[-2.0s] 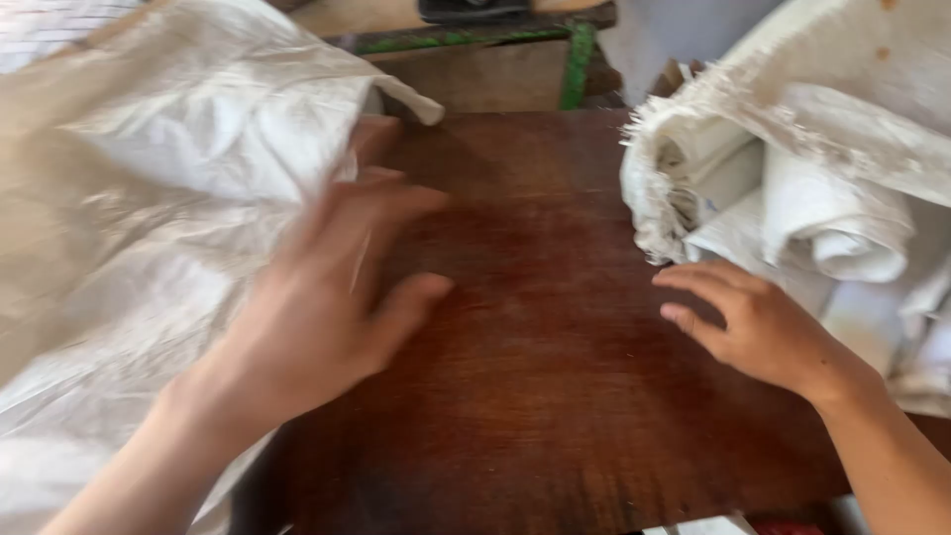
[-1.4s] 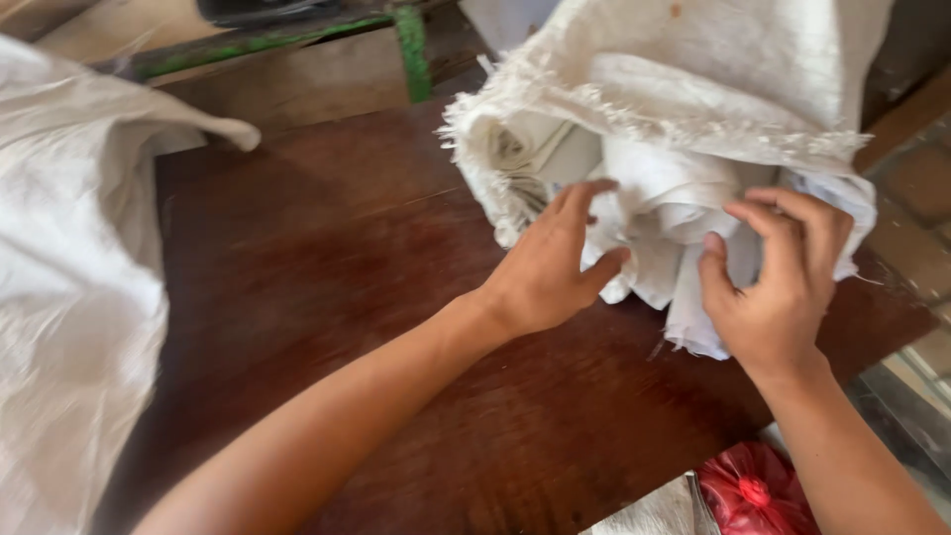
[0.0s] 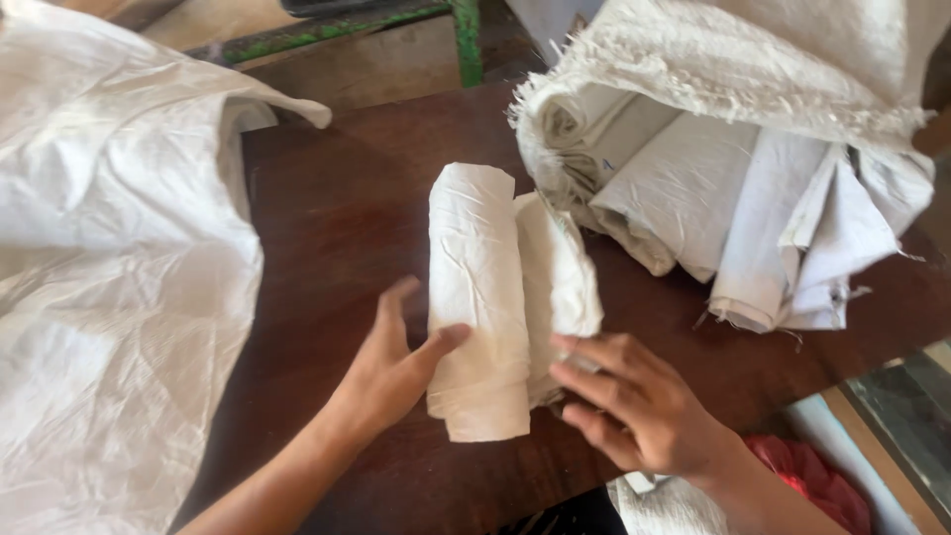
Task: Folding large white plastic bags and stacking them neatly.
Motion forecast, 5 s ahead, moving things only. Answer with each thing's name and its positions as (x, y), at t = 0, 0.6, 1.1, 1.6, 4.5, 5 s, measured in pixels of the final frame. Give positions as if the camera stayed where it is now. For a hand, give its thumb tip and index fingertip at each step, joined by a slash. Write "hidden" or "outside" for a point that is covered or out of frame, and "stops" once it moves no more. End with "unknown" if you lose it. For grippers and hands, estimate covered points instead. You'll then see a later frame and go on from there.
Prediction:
white sack with black print: (498, 297) (480, 276) (450, 326) (420, 308) (400, 292) (366, 283)
left hand: (463, 335)/(409, 290) (531, 409)/(510, 334) (384, 390)/(355, 314) (296, 311)/(257, 257) unknown
right hand: (566, 415)/(559, 369) (569, 347)/(563, 308) (559, 346)/(570, 323) (508, 284)/(507, 240) (335, 128)/(307, 56) (457, 249)/(436, 196)

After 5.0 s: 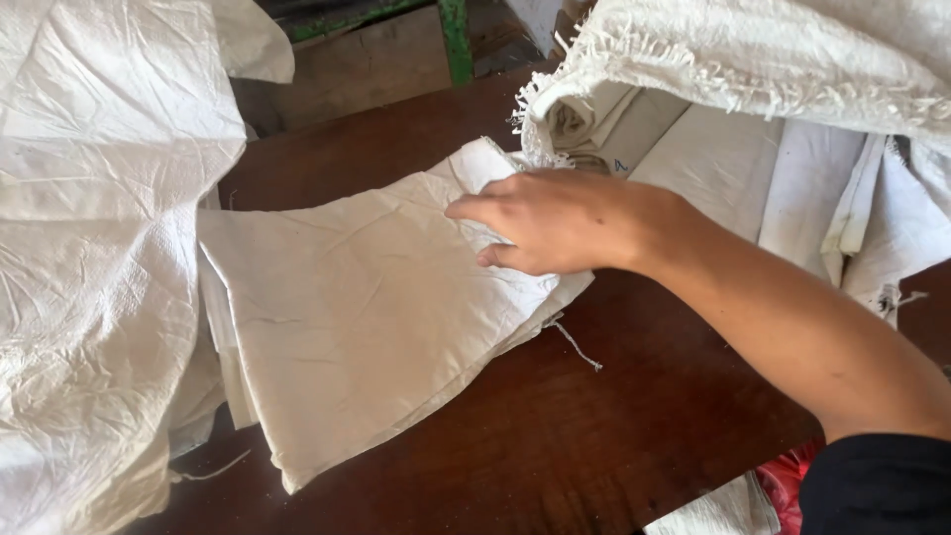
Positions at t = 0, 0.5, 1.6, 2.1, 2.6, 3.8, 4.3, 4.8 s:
white sack with black print: (379, 305) (370, 300) (376, 299) (376, 299) (376, 299) (399, 282) (404, 277) (410, 275)
stack of wrinkled white sacks: hidden (79, 274) (27, 293) (9, 284) outside outside stops
right hand: (480, 268)/(451, 209) (483, 297)/(446, 242) (251, 31)/(245, 7) (222, 44)/(211, 34) (253, 99)/(259, 67) (503, 314)/(481, 255) (509, 315)/(488, 257) (540, 333)/(497, 271)

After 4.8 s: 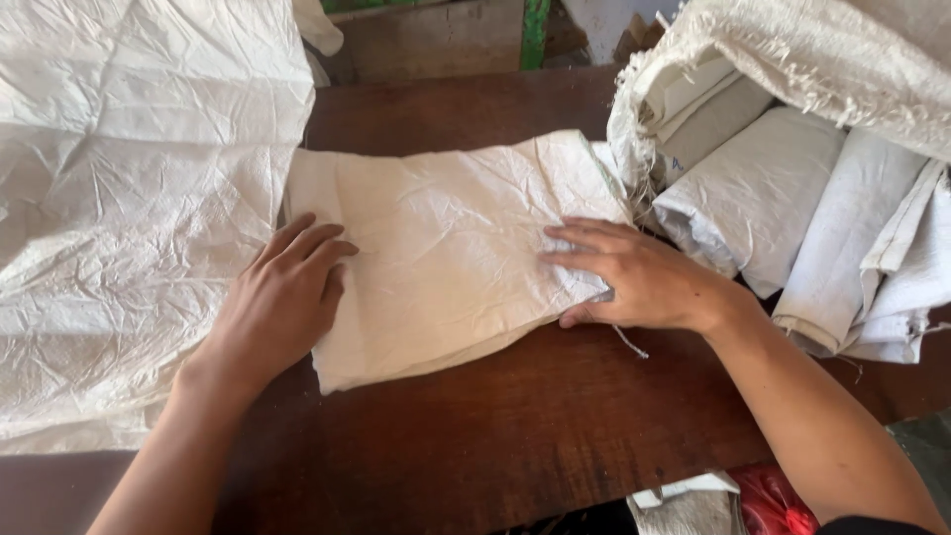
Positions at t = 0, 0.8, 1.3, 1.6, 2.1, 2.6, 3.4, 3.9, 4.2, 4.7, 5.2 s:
white sack with black print: (453, 253) (467, 246) (487, 247) (489, 248) (483, 239) (492, 207) (477, 191) (471, 186) (473, 191) (470, 184) (468, 197)
left hand: (343, 276)/(348, 250) (378, 296)/(357, 230) (337, 233)/(318, 273) (329, 225)/(316, 284) (336, 221)/(307, 204) (366, 239)/(342, 204) (421, 258)/(387, 185) (415, 258)/(394, 215) (416, 258)/(395, 218) (422, 265)/(403, 221) (416, 265)/(402, 224)
right hand: (568, 329)/(535, 264) (585, 215)/(595, 217) (650, 193)/(652, 170) (647, 222)/(673, 122) (648, 181)/(644, 166) (651, 157)/(654, 155) (600, 188)/(630, 125) (557, 236)/(556, 154) (554, 232)/(554, 159) (516, 158)/(521, 86) (502, 154)/(523, 123)

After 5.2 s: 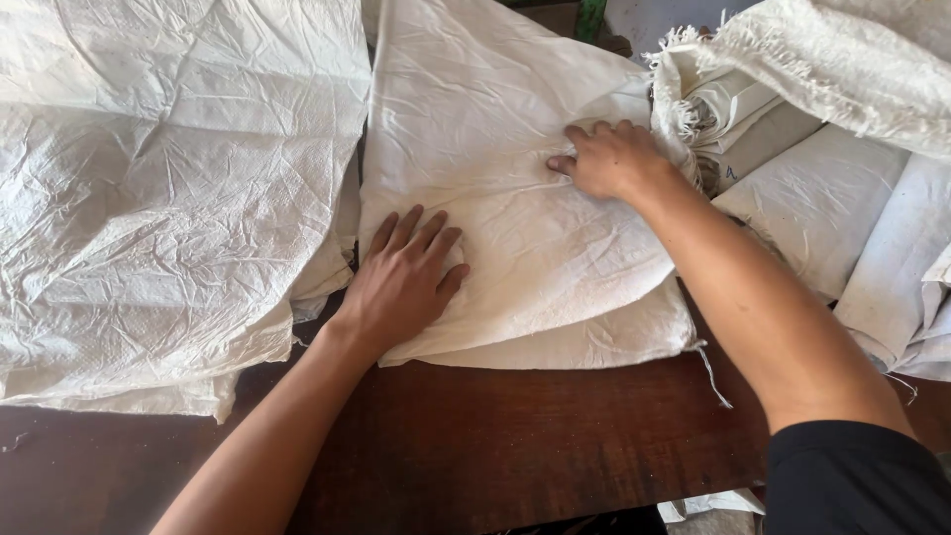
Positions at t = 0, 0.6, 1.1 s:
white sack with black print: (513, 201) (526, 256) (522, 280)
stack of wrinkled white sacks: (163, 178) (163, 178) (117, 175)
left hand: (464, 266)/(451, 225) (317, 156)/(312, 134) (61, 199)/(41, 181)
right hand: (550, 161)/(571, 130) (494, 166)/(486, 124) (294, 35)/(337, 59)

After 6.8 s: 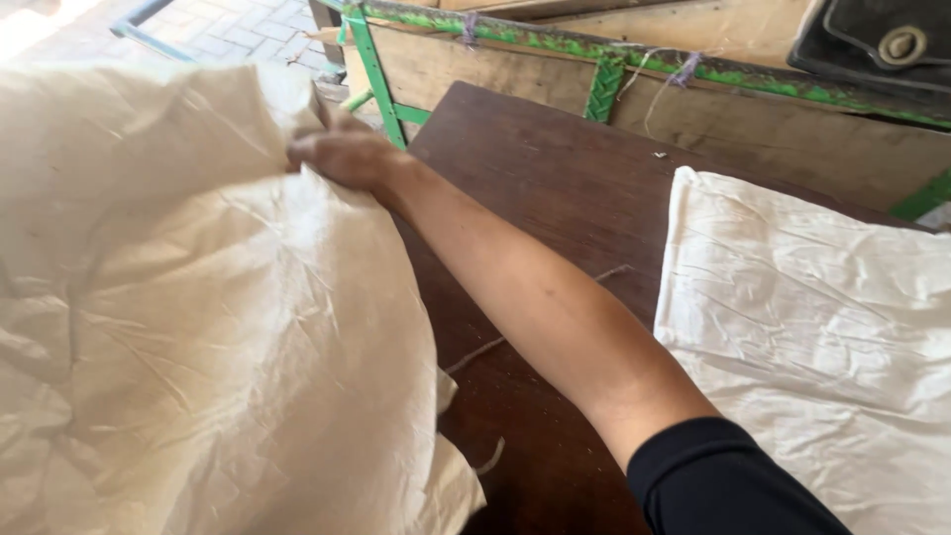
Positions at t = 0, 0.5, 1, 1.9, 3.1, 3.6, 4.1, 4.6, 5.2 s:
white sack with black print: (817, 342) (817, 342) (817, 342) (817, 342) (898, 416) (927, 443) outside outside outside
stack of wrinkled white sacks: (201, 305) (295, 170) (550, 123) (540, 98) (562, 214) stops
right hand: (289, 159)/(289, 136) (371, 72)/(382, 37) outside (675, 128)/(726, 43) (836, 371)/(878, 302) (864, 408)/(902, 309) (878, 458)/(911, 358) outside outside

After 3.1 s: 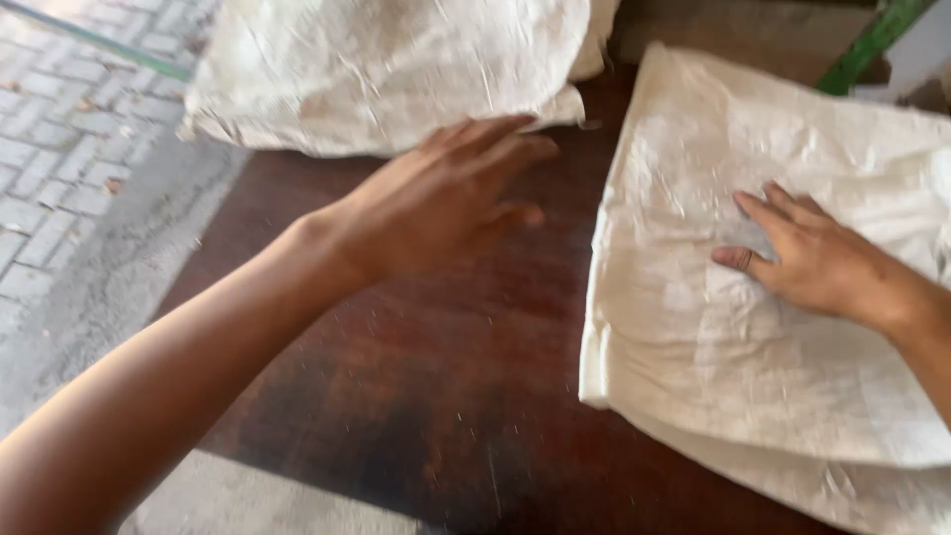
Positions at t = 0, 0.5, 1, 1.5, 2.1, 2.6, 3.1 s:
white sack with black print: (773, 282) (797, 316) (897, 352) outside hidden (829, 336) (724, 221)
left hand: (537, 219)/(549, 144) (578, 382)/(626, 329) (681, 414)/(719, 281) (685, 425)/(725, 341) (781, 518)/(762, 326) (568, 224)/(579, 225) outside
right hand: (721, 255)/(751, 192) (744, 280)/(769, 193) (751, 311)/(773, 228) (879, 489)/(880, 379) (791, 362)/(808, 361) (790, 311)/(859, 232) (764, 372)/(771, 306)

